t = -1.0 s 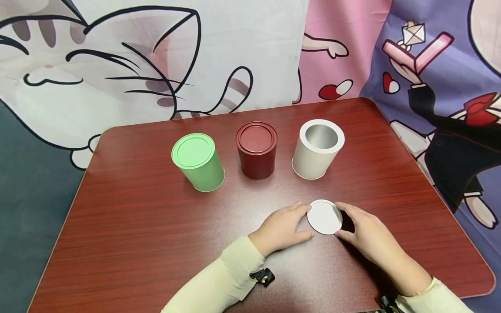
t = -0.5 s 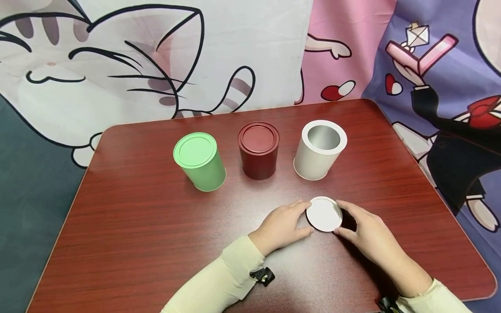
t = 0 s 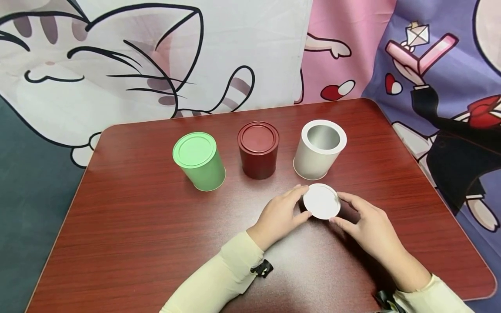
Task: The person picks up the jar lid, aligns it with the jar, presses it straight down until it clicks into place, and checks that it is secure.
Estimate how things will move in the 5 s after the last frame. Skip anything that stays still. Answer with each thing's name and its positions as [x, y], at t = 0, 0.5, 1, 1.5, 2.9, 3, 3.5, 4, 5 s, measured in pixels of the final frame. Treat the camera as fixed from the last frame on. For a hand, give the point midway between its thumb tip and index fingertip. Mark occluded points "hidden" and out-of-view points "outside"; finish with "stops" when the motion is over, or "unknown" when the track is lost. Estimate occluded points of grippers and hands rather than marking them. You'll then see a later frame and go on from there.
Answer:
white round jar lid: [322, 201] [323, 185] [323, 169] [323, 164] [324, 139] [325, 137] [325, 133] stops
left hand: [311, 202] [310, 185] [309, 171] [310, 165] [312, 141] [312, 139] [314, 133] [314, 131] [310, 130]
right hand: [336, 208] [338, 193] [340, 178] [340, 173] [341, 145] [341, 142] [341, 136] [339, 135] [335, 133]

